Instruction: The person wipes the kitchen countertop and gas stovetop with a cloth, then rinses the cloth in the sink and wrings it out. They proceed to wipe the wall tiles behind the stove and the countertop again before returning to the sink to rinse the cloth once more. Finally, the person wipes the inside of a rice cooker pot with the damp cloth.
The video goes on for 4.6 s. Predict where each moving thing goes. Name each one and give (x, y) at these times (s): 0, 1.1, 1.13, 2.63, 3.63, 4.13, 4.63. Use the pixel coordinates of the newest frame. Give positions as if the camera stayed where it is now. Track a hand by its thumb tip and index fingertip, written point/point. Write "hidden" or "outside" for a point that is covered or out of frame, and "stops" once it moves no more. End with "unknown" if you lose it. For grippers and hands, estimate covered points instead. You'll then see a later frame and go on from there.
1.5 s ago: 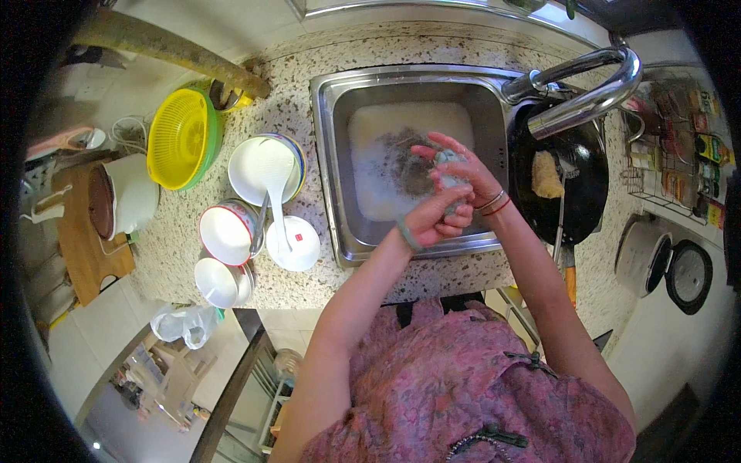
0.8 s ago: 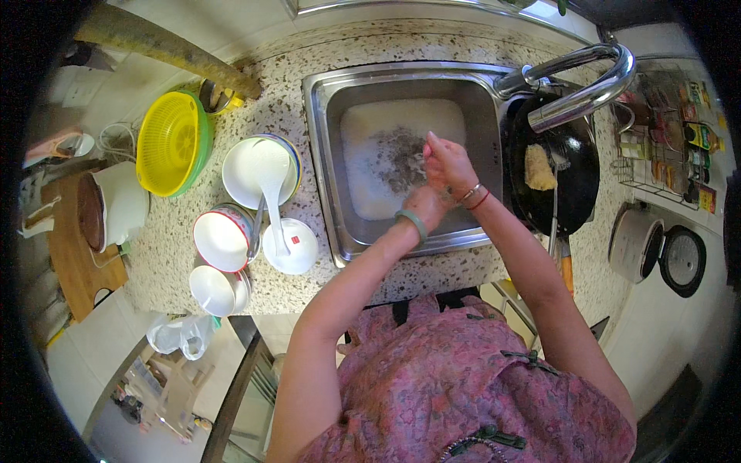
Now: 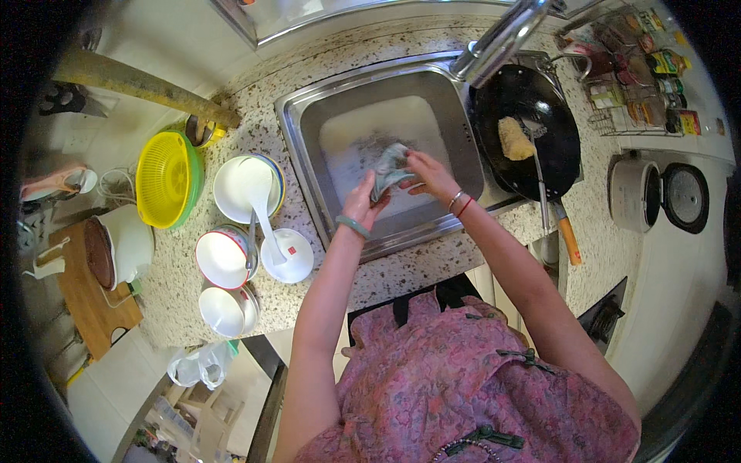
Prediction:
pale green dishcloth: (390, 169) (650, 276) (653, 278) (610, 184) (614, 190) (617, 168) (626, 175)
left hand: (369, 171)/(377, 174) (637, 244)/(631, 225) (639, 246)/(633, 230) (635, 174)/(639, 163) stops
right hand: (410, 158)/(404, 155) (664, 269)/(664, 259) (664, 271)/(664, 261) (614, 198)/(608, 185) (617, 200)/(614, 192) (620, 166)/(621, 167) (628, 174)/(628, 167)

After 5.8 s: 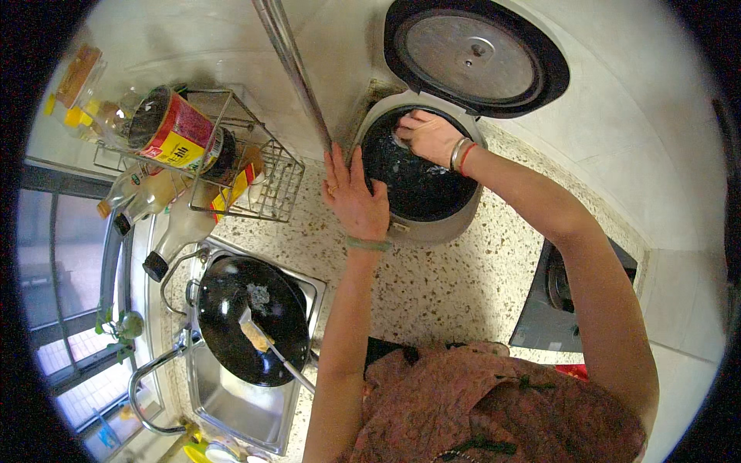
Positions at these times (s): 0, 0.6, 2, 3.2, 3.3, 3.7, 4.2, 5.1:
pale green dishcloth: (402, 135) (405, 191) (386, 165) (421, 198) (414, 194) (385, 172) (418, 150) (386, 150)
right hand: (418, 147)/(416, 142) (412, 199)/(410, 195) (392, 159)/(390, 153) (436, 201)/(418, 205) (430, 201)/(408, 203) (397, 183)/(386, 183) (427, 157)/(425, 157) (394, 157)/(389, 156)

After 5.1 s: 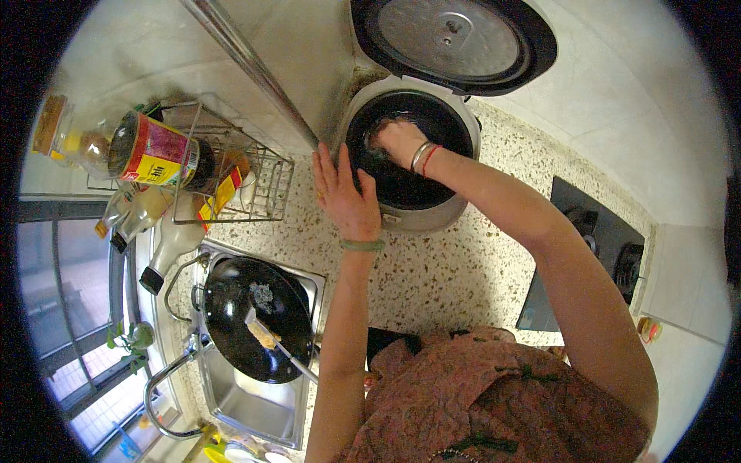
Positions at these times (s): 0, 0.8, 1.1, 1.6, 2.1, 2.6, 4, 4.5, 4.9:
pale green dishcloth: (376, 138) (371, 168) (373, 133) (367, 132) (383, 182) (371, 147) (378, 169) (410, 131) (396, 179)
right hand: (384, 144)/(380, 144) (379, 175)/(377, 172) (376, 136)/(378, 131) (360, 133)/(367, 119) (385, 190)/(375, 179) (380, 160)/(367, 157) (398, 179)/(383, 179) (414, 145)/(413, 145) (399, 185)/(397, 182)

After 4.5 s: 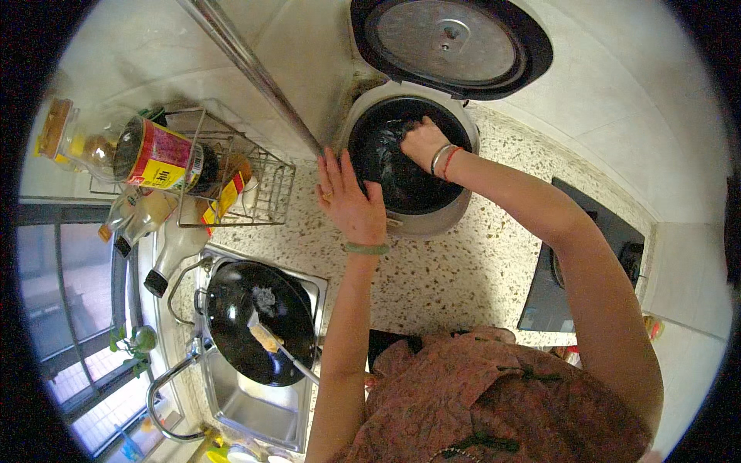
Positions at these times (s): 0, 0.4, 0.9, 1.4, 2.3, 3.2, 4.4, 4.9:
pale green dishcloth: (409, 135) (396, 182) (377, 148) (383, 190) (389, 135) (375, 181) (400, 139) (385, 179)
right hand: (413, 149)/(412, 149) (399, 189)/(397, 186) (370, 133)/(371, 131) (378, 189)/(374, 185) (395, 144)/(394, 143) (363, 167)/(363, 166) (409, 146)/(409, 145) (387, 187)/(385, 185)

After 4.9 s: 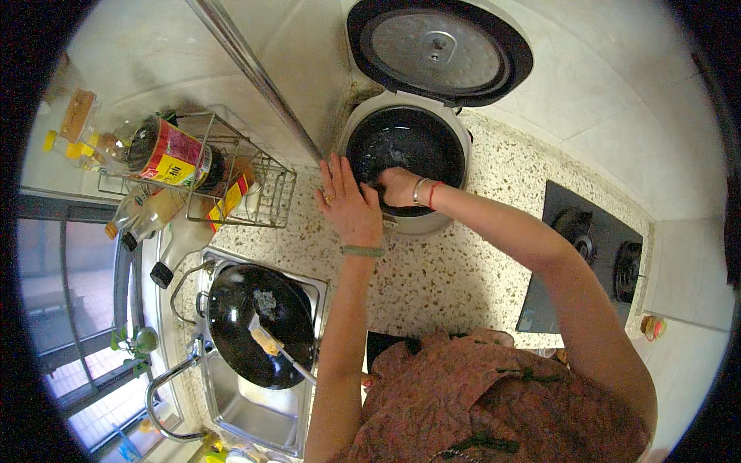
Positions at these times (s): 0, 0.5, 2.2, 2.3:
pale green dishcloth: (381, 185) (390, 162) (411, 136) (411, 136)
left hand: (362, 186)/(342, 158) (363, 181)/(342, 160) (410, 158)/(389, 133) (410, 158)/(390, 132)
right hand: (383, 193)/(381, 191) (381, 142)/(377, 146) (392, 119)/(385, 137) (391, 119)/(385, 137)

